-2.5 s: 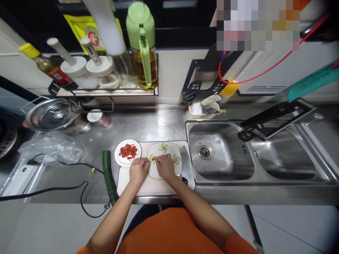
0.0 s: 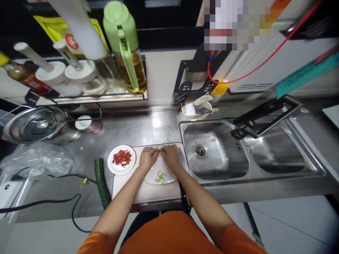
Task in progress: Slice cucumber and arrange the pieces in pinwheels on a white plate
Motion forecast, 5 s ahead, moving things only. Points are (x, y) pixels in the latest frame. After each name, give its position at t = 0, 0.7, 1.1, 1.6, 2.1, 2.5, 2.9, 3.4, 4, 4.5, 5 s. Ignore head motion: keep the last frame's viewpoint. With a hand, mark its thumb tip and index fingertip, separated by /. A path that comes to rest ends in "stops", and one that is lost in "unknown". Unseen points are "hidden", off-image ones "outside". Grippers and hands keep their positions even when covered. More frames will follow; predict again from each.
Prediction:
small red chili piece: hidden hidden hidden hidden hidden hidden hidden (122, 164) (167, 165) (173, 163) (173, 163)
left hand: (158, 151)/(159, 151) (158, 152)/(159, 150) (158, 152)/(159, 150) (157, 152)/(158, 151) (155, 153)/(156, 151) (148, 156)/(149, 154) (121, 163)/(121, 161) (121, 164)/(121, 162) (163, 166)/(165, 166) (171, 163)/(173, 164) (171, 163)/(173, 162)
right hand: (163, 150)/(161, 150) (162, 151)/(160, 151) (162, 151)/(160, 151) (162, 151)/(160, 151) (162, 151)/(160, 151) (163, 152)/(162, 152) (159, 164)/(158, 165) (158, 171)/(157, 172) (173, 168)/(171, 166) (175, 165)/(174, 164) (175, 164)/(174, 164)

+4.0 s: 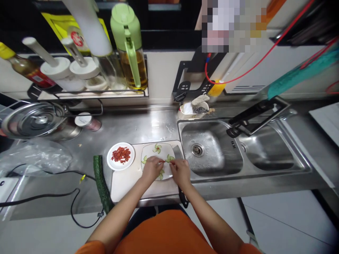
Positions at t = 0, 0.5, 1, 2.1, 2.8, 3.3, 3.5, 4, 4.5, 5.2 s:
left hand: (162, 162)/(164, 162) (169, 160)/(172, 160) (170, 160)/(171, 159) (166, 160)/(166, 160) (171, 160)/(171, 161) (171, 161)/(172, 160) (171, 160)/(172, 160) (170, 160)/(171, 159) (149, 164)/(150, 162) (122, 157)/(123, 158)
right hand: (172, 164)/(170, 162) (173, 161)/(172, 160) (173, 160)/(172, 160) (174, 161)/(173, 161) (175, 161)/(173, 161) (174, 161)/(173, 160) (174, 161)/(173, 160) (174, 160)/(173, 161) (173, 165)/(171, 167) (164, 172)/(164, 174)

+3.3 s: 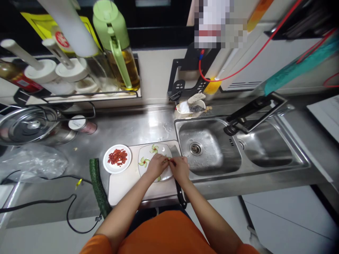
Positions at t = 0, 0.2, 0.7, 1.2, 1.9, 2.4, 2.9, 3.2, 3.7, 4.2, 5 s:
small red chili piece: hidden hidden hidden hidden (119, 159) (155, 172) (157, 174) stops
left hand: (168, 161)/(169, 160) (168, 161)/(169, 161) (167, 161)/(168, 160) (146, 166)/(147, 164) (118, 159)/(119, 160) (151, 173)/(154, 173) (154, 174)/(157, 174) (155, 175)/(157, 175) (155, 176)/(155, 177) (155, 175)/(156, 177) (151, 175)/(152, 174)
right hand: (171, 161)/(170, 161) (171, 161)/(170, 161) (171, 161)/(170, 161) (170, 166)/(168, 167) (161, 173)/(161, 175) (160, 173)/(159, 173) (159, 173)/(159, 174) (158, 174)/(158, 175) (159, 174)/(159, 176) (160, 174)/(159, 176) (163, 173)/(162, 174)

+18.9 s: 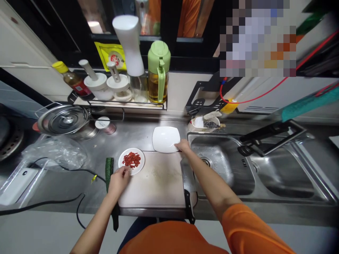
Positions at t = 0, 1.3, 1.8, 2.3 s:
long green cucumber: (109, 186) (138, 192) (141, 194) (143, 196)
kitchen knife with black handle: (187, 187) (183, 179) (178, 186) (179, 183)
left hand: (129, 170)/(130, 170) (160, 184)/(165, 176) (167, 184)/(169, 178) (168, 183)/(168, 171)
right hand: (174, 145)/(177, 142) (188, 196)/(187, 188) (185, 199)/(180, 191) (186, 197)/(181, 190)

